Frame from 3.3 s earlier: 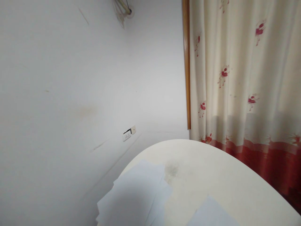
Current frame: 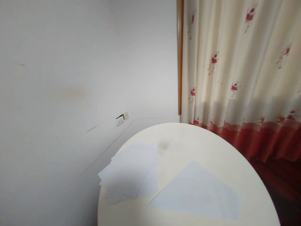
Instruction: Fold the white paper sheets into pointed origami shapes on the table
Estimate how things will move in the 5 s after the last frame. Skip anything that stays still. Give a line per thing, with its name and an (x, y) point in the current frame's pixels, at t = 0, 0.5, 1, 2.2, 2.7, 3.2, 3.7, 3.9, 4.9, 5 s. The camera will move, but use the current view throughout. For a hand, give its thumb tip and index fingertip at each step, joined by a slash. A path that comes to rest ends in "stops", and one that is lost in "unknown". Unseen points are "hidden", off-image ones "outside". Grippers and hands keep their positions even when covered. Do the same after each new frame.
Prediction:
folded white paper sheet: (198, 193) (198, 193) (198, 193) (193, 184) (214, 209) (190, 195) (187, 190) (183, 181) (178, 174) (179, 174)

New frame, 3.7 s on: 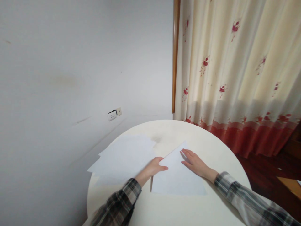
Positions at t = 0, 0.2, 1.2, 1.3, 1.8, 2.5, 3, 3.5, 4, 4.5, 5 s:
folded white paper sheet: (178, 173) (174, 166) (171, 158) (171, 159) (173, 158) (177, 157) (175, 162) (174, 154) (175, 154) (176, 152) (171, 149)
left hand: (168, 169)/(168, 163) (165, 160)/(164, 153) (160, 151)/(160, 149) (161, 154)/(160, 149) (160, 152)/(159, 149) (158, 160)/(161, 157) (164, 176)/(168, 166) (161, 157)/(159, 160) (162, 157)/(160, 155) (164, 160)/(165, 152) (163, 147)/(162, 148)
right hand: (183, 161)/(182, 151) (187, 152)/(192, 145) (184, 151)/(183, 147) (185, 153)/(183, 149) (187, 153)/(185, 147) (188, 157)/(187, 155) (188, 168)/(182, 165) (186, 154)/(189, 159) (188, 155)/(189, 154) (189, 154)/(189, 147) (180, 154)/(178, 147)

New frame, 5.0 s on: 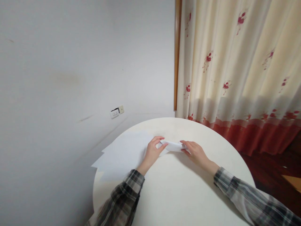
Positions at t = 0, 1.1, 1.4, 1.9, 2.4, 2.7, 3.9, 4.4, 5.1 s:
folded white paper sheet: (173, 146) (183, 156) (180, 153) (182, 160) (188, 171) (187, 172) (188, 167) (190, 165) (188, 170)
left hand: (166, 143)/(165, 144) (165, 154)/(163, 153) (166, 155)/(164, 154) (164, 160)/(167, 160) (164, 163)/(166, 163) (170, 163)/(168, 160) (171, 169)/(170, 157) (172, 169)/(169, 157) (168, 172)/(166, 160)
right hand: (183, 150)/(180, 143) (191, 144)/(185, 148) (189, 155)/(185, 152) (189, 157)/(188, 155) (192, 159)/(187, 160) (190, 159)/(184, 159) (179, 169)/(177, 155) (173, 169)/(168, 158) (188, 159)/(185, 153)

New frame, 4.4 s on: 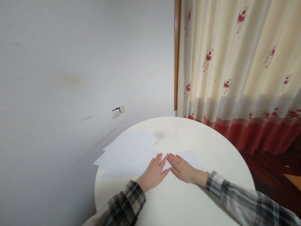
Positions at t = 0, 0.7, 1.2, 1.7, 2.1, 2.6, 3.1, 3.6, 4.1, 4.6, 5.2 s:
folded white paper sheet: (187, 165) (185, 170) (181, 163) (175, 158) (174, 158) (182, 172) (189, 173) (189, 172) (189, 172) (189, 172) (192, 167)
left hand: (169, 170)/(166, 157) (165, 172)/(164, 161) (163, 153)/(164, 154) (163, 166)/(167, 163) (160, 165)/(155, 145) (176, 189)/(179, 172) (186, 185)/(183, 174) (189, 192)/(187, 170) (187, 178)/(182, 159) (186, 179)/(182, 158) (188, 178)/(182, 163)
right hand: (170, 170)/(165, 159) (186, 159)/(183, 153) (184, 150)/(186, 150) (189, 158)/(186, 149) (186, 164)/(183, 152) (194, 158)/(196, 162) (195, 159)/(195, 159) (198, 152)/(195, 150) (195, 157)/(194, 151) (195, 157)/(193, 150) (193, 150)/(193, 150)

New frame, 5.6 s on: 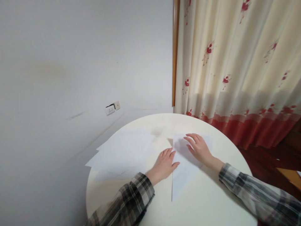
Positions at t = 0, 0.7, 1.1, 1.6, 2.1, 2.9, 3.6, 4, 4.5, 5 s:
folded white paper sheet: (187, 159) (186, 168) (183, 169) (185, 172) (186, 175) (189, 172) stops
left hand: (179, 164)/(176, 153) (171, 158)/(170, 148) (170, 157)/(170, 156) (167, 160)/(171, 159) (172, 162)/(180, 158) (172, 163)/(169, 161) (171, 165)/(171, 158) (172, 163)/(174, 153) (172, 163)/(176, 155) (171, 161)/(172, 155)
right hand: (189, 146)/(184, 143) (183, 182)/(176, 165) (178, 175)/(173, 166) (186, 170)/(179, 164) (188, 167)/(185, 167) (183, 167)/(182, 169) (183, 168)/(175, 166) (181, 170)/(174, 167) stops

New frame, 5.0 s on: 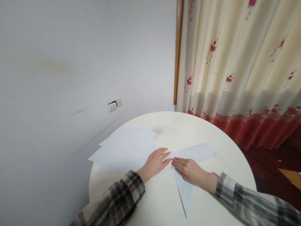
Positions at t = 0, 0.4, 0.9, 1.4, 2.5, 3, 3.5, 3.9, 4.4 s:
left hand: (169, 159)/(171, 153) (169, 160)/(173, 153) (173, 156)/(177, 153) (173, 156)/(176, 154) (176, 178)/(181, 172) (173, 186)/(180, 174) (173, 186)/(180, 174) (173, 186)/(180, 174) (176, 164)/(176, 166)
right hand: (181, 169)/(171, 164) (179, 168)/(170, 164) (179, 169)/(170, 166) (194, 164)/(187, 159) (195, 164)/(188, 159) (195, 162)/(186, 158) (195, 162)/(187, 157) (195, 162)/(187, 158) (187, 156)/(189, 159)

